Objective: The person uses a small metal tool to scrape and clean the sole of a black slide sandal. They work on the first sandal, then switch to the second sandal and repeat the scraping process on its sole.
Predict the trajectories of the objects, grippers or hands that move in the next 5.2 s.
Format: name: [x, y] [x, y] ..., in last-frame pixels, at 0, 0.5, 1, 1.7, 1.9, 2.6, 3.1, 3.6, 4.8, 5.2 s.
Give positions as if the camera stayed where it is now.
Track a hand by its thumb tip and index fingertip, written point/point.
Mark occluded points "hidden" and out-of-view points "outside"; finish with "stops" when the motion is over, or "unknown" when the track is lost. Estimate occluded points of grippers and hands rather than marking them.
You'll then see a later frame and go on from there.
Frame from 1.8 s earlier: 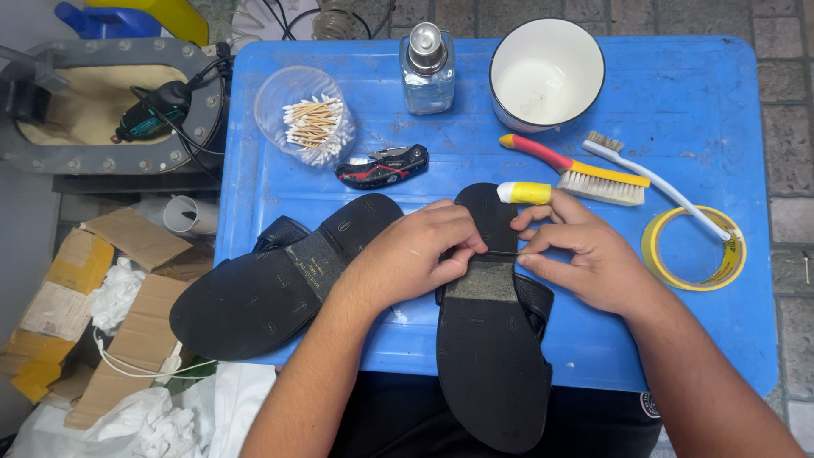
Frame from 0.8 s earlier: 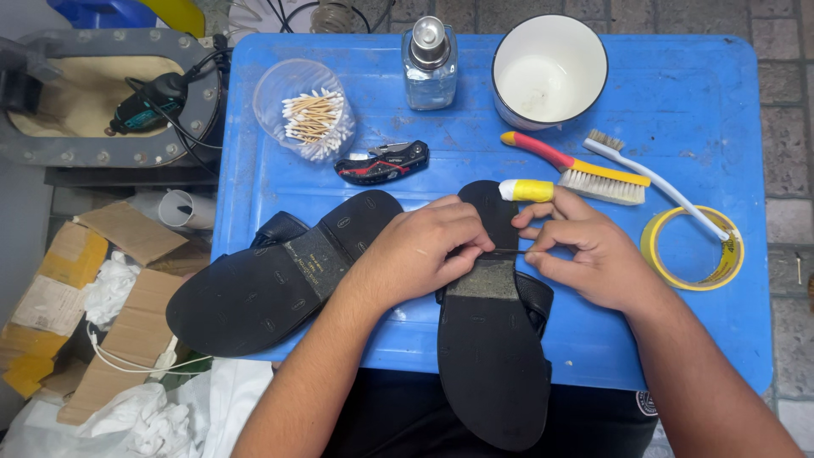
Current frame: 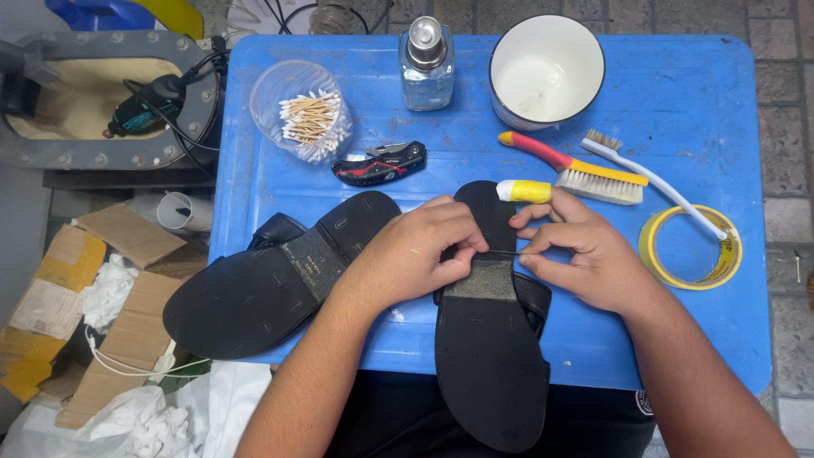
black slide sandal: [488, 314] [489, 313] [490, 315] [488, 312] [488, 312] [487, 309] [484, 308] [490, 312] [460, 296] [461, 296]
thin metal scraper blade: [511, 252] [531, 214] [527, 203] [513, 212] [500, 233] [497, 236] [489, 237] [492, 231] [517, 221] [513, 221]
left hand: [471, 253]/[477, 247] [476, 256]/[468, 241] [501, 269]/[505, 256] [428, 300]/[407, 295] [435, 235]/[435, 220] [477, 240]/[474, 214] [478, 243]/[464, 220] [509, 329]/[435, 257] [472, 256]/[480, 216] [471, 260]/[480, 217]
right hand: [525, 264]/[526, 260] [553, 232]/[551, 230] [554, 225]/[549, 224] [542, 236]/[539, 236] [530, 249]/[534, 247] [523, 254]/[520, 229] [508, 259]/[498, 236] [508, 242]/[491, 218] [526, 235]/[514, 206] [521, 234]/[509, 209]

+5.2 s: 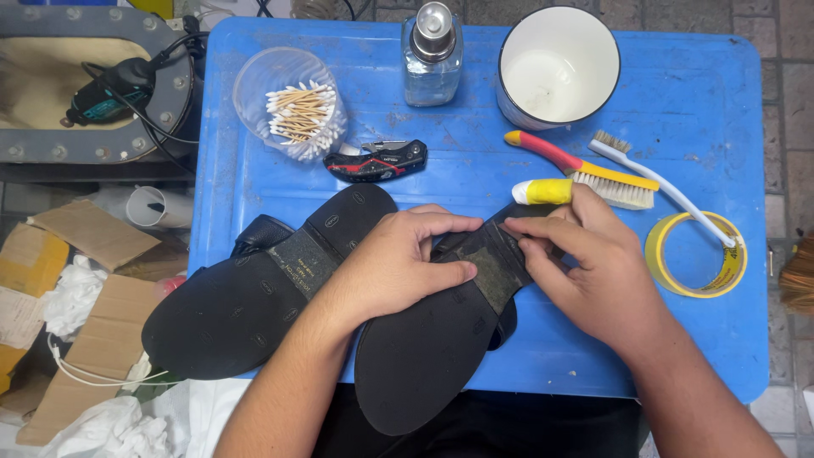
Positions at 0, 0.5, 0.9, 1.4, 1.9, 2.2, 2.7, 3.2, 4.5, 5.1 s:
black slide sandal: [458, 309] [456, 309] [458, 308] [457, 308] [458, 307] [458, 306] [461, 307] [481, 316] [489, 319] [495, 321]
thin metal scraper blade: [516, 234] [515, 234] [515, 236] [514, 237] [514, 238] [514, 238] [529, 234] [545, 239] [554, 246] [535, 249]
left hand: [473, 275]/[479, 227] [472, 277]/[482, 224] [480, 286]/[482, 226] [481, 280]/[481, 226] [481, 278]/[482, 225] [482, 278]/[483, 226] [479, 271]/[474, 227] [502, 278]/[456, 226] [515, 346]/[434, 269] [498, 270]/[499, 230]
right hand: [524, 247]/[513, 222] [520, 249]/[509, 222] [519, 249]/[508, 225] [519, 251]/[508, 225] [520, 251]/[508, 225] [521, 253]/[508, 226] [533, 249]/[529, 218] [554, 251]/[556, 231] [563, 254]/[567, 243] [550, 262]/[553, 247]

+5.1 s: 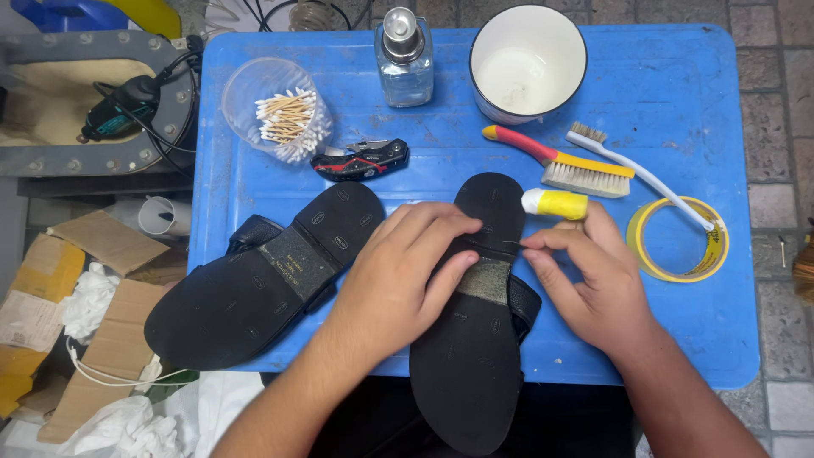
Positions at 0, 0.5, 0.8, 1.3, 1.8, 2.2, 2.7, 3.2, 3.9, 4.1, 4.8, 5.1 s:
thin metal scraper blade: [514, 243] [502, 237] [504, 239] [500, 247] stops
left hand: [471, 261]/[471, 223] [480, 241]/[483, 209] [485, 234]/[490, 226] [469, 237]/[475, 231] [467, 240]/[477, 232] [466, 240]/[477, 233] [465, 241]/[476, 234] stops
right hand: [528, 256]/[530, 240] [511, 249]/[512, 226] [520, 256]/[527, 231] [528, 260]/[535, 245] [526, 255]/[532, 244] stops

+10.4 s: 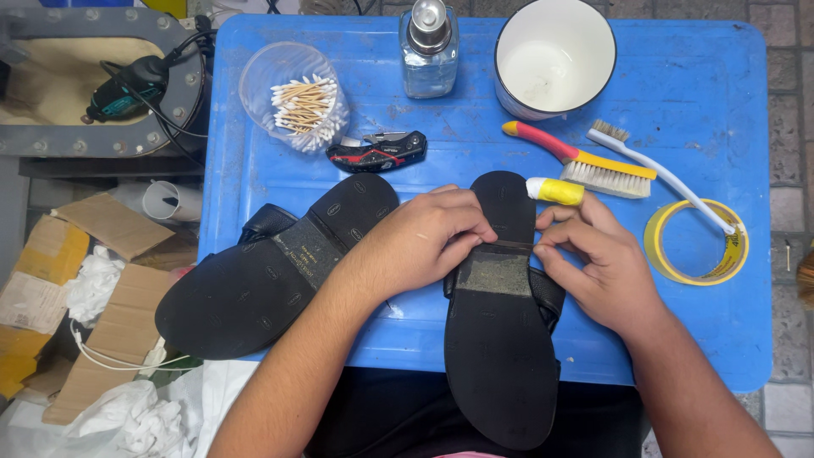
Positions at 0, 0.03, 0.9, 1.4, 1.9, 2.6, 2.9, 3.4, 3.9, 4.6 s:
black slide sandal: [500, 308] [500, 308] [499, 308] [500, 310] [501, 309] [500, 305] [498, 307] [500, 308] [502, 310] [483, 304]
thin metal scraper blade: [513, 244] [513, 244] [511, 245] [511, 247] [514, 246] [540, 217] [539, 212] [536, 212] [569, 211] [590, 260]
left hand: [478, 244]/[486, 237] [477, 244]/[485, 238] [479, 244]/[485, 239] [477, 246]/[483, 241] [476, 247]/[484, 242] [476, 253]/[480, 229] [474, 254]/[465, 250] [468, 237]/[459, 226] [513, 250]/[513, 236] [515, 348]/[458, 231]
right hand: [538, 254]/[541, 242] [537, 254]/[541, 242] [538, 254]/[541, 244] [538, 257]/[541, 245] [541, 256]/[542, 244] [578, 236]/[576, 234] [575, 235]/[576, 230] [572, 237]/[572, 230] [600, 237]/[611, 234] [588, 280]/[607, 260]

